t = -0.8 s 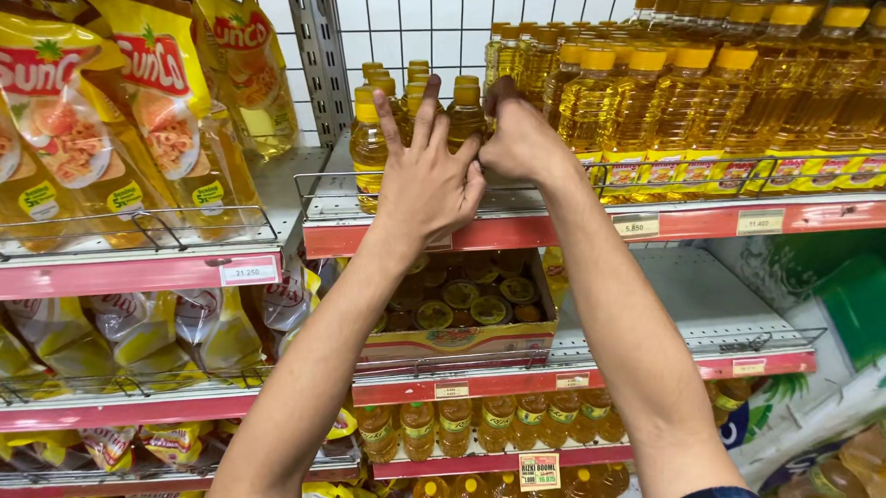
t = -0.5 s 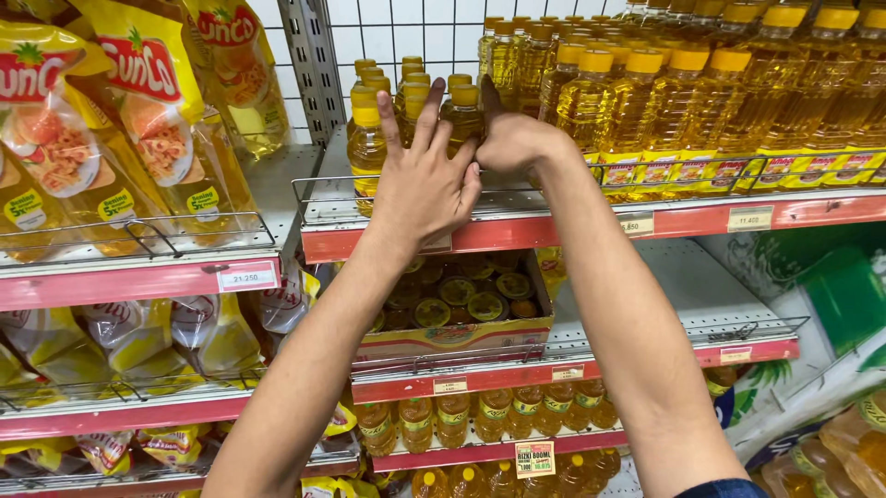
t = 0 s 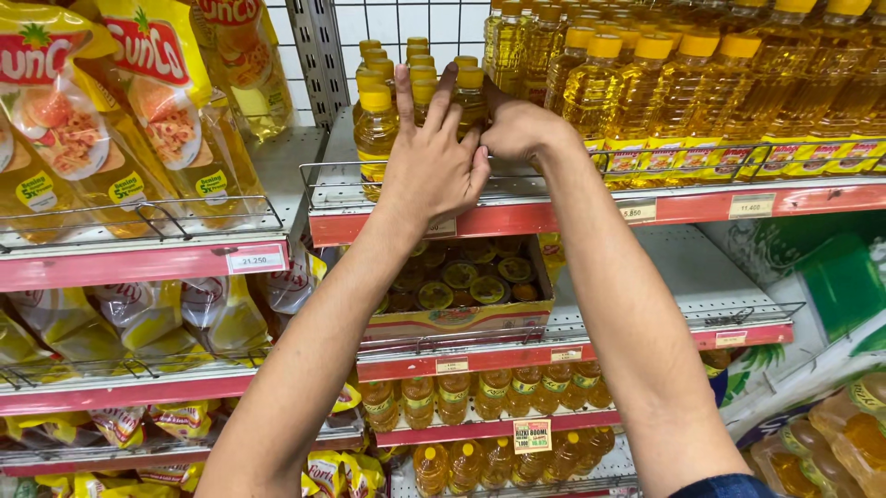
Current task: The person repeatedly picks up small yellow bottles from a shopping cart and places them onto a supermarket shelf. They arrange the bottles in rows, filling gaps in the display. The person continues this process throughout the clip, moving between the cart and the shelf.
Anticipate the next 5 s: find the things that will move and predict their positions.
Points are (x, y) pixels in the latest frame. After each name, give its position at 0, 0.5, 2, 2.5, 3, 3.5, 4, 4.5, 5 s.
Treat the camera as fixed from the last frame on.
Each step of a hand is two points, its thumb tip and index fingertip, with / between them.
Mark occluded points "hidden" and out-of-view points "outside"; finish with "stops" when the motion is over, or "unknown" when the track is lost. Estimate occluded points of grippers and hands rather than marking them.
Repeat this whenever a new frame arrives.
left hand: (489, 151)/(470, 129) (491, 205)/(516, 143) outside outside outside outside outside outside outside
right hand: (487, 144)/(477, 79) (512, 163)/(511, 105) outside outside outside outside outside outside outside

